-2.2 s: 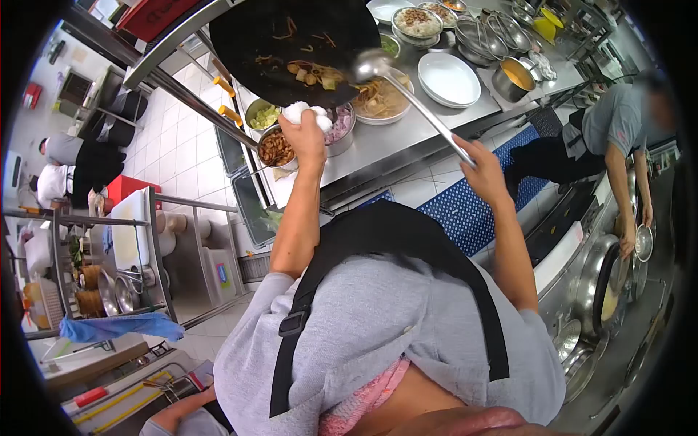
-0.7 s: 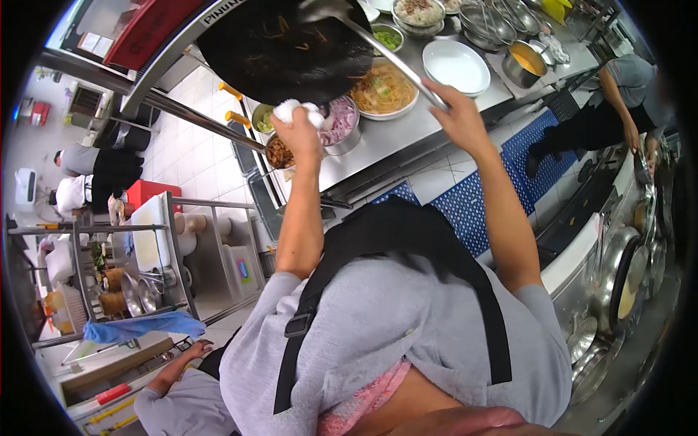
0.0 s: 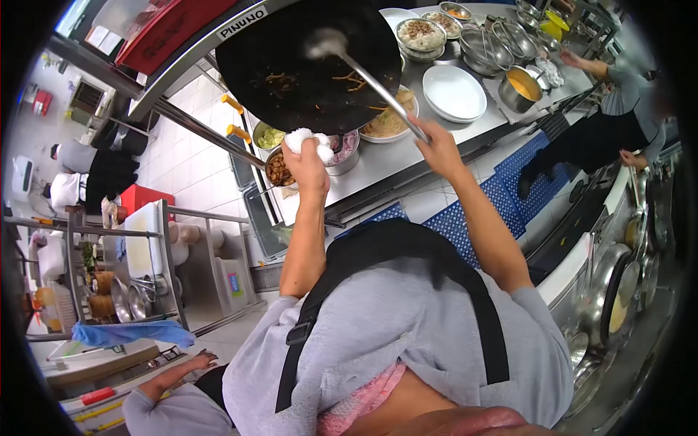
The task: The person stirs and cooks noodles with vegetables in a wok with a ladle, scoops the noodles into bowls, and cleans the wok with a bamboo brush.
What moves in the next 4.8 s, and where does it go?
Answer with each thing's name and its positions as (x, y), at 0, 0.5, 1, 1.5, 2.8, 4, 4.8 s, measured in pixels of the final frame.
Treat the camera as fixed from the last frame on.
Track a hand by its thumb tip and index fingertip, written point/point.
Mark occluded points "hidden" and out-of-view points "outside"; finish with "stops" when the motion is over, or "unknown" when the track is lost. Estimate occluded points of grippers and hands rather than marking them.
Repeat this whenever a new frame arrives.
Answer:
large black wok: (309, 65) (299, 71) (308, 68) (572, 262) (518, 416) stops
long steel ladle: (373, 84) (394, 105) (451, 164) (527, 354) (568, 428) (570, 421) (513, 418)
white folded cloth: (309, 143) (302, 144) (318, 127) (510, 285) (529, 383) (524, 319) (524, 319)
left hand: (312, 138)/(303, 129) (303, 139)/(294, 132) (319, 123)/(311, 116) (513, 287)/(521, 279) (531, 390)/(531, 379) outside (629, 283)/(622, 293)
right hand: (419, 142)/(410, 116) (437, 161)/(432, 135) (457, 256)/(473, 232) (462, 368)/(449, 362) (554, 420)/(553, 420) (556, 416)/(554, 415) (486, 428)/(487, 426)

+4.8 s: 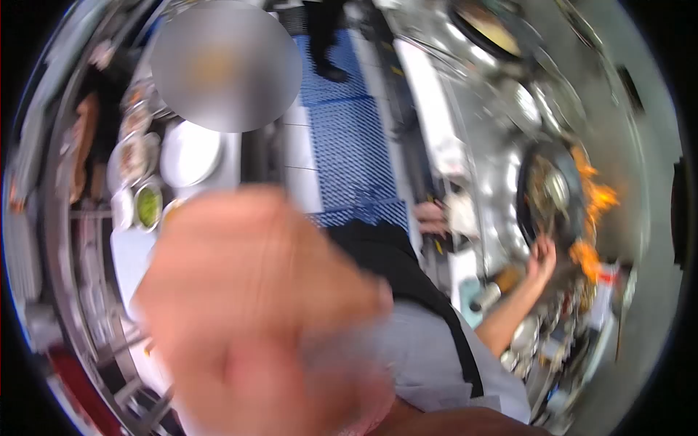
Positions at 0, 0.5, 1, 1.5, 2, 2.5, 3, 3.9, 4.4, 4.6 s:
long steel ladle: (549, 218) hidden hidden hidden hidden hidden (549, 239) (569, 219) (564, 202) (557, 203)
bamboo brush with white handle: (496, 289) (496, 289) (496, 289) (496, 289) (496, 289) (496, 289) (496, 289) (544, 287) (563, 210) (570, 214)
left hand: (379, 235)/(417, 211) (251, 214)/(254, 197) (289, 278)/(292, 284) (296, 272)/(302, 280) (290, 267)/(293, 271) (306, 291)/(310, 297) (314, 260)/(312, 266) (545, 229)/(543, 231) (536, 183)/(532, 179) (528, 180)/(525, 176)
right hand: (546, 238)/(545, 236) (468, 98)/(469, 89) (296, 177)/(290, 175) (278, 149)/(274, 147) (288, 189)/(284, 185) (341, 228)/(336, 221) (420, 244)/(415, 231) (530, 296)/(543, 298) (565, 233)/(569, 228) (574, 237)/(580, 232)

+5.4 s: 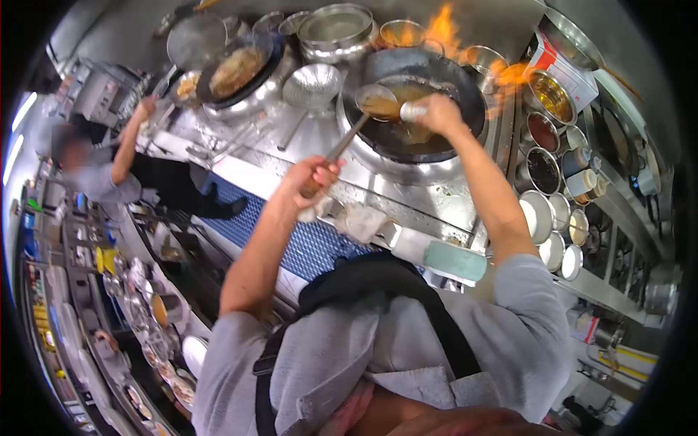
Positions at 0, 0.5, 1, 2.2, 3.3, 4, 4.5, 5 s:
long steel ladle: (348, 138) (316, 182) (435, 191) (468, 186) stops
bamboo brush with white handle: (395, 109) (428, 132) (434, 109) (420, 80) (399, 94) (386, 89) (402, 90) (405, 81)
left hand: (323, 157)/(342, 163) (275, 233)/(271, 223) (404, 227)/(407, 214) (408, 155)/(402, 155) stops
right hand: (419, 119)/(415, 107) (447, 137)/(442, 125) (448, 105)/(451, 99) (432, 86)/(434, 81) (416, 100)/(417, 97) (397, 101)/(401, 94) (409, 102)/(416, 95) (415, 92)/(416, 88)

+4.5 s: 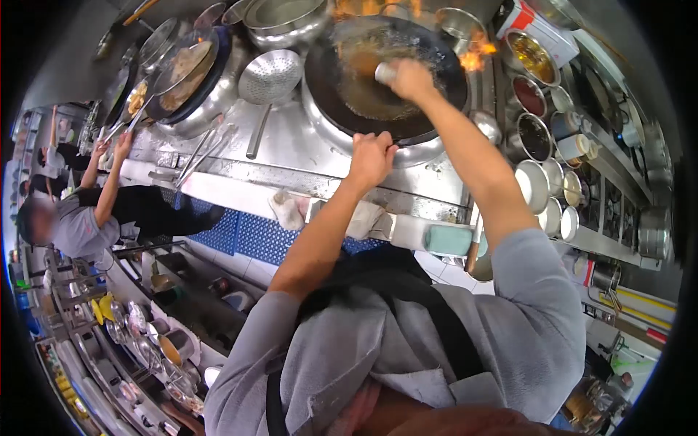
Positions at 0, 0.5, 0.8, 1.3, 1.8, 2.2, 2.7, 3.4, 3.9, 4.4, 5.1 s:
large black wok: (386, 80) (388, 78) (388, 78) (388, 79) (388, 90) (387, 94) (357, 102) (349, 85) (379, 83) (379, 83) (385, 80)
long steel ladle: (480, 196) (480, 196) (480, 196) (480, 196) (480, 196) (480, 196) (478, 200) (453, 42) (300, 15) (359, 59) (489, 186)
bamboo brush with white handle: (376, 68) (378, 58) (383, 53) (459, 85) (405, 60) (480, 198) (454, 208) stops
left hand: (396, 148)/(389, 149) (397, 147)/(390, 147) (396, 146)/(391, 146) (395, 152)/(387, 151) (403, 163)/(387, 164) (396, 174)/(375, 178) (349, 201)/(329, 214) (389, 169)/(375, 175) (392, 196)/(382, 167) (303, 328)/(300, 327) (397, 150)/(390, 150)
right hand: (388, 82)/(393, 72) (393, 70)/(393, 64) (394, 54)/(402, 55) (466, 91)/(474, 92) (428, 90)/(433, 69) (469, 240)/(486, 228) (479, 249)/(486, 244) (474, 122)/(472, 107) (312, 33)/(313, 36) (386, 62)/(387, 67) (477, 234)/(491, 216)

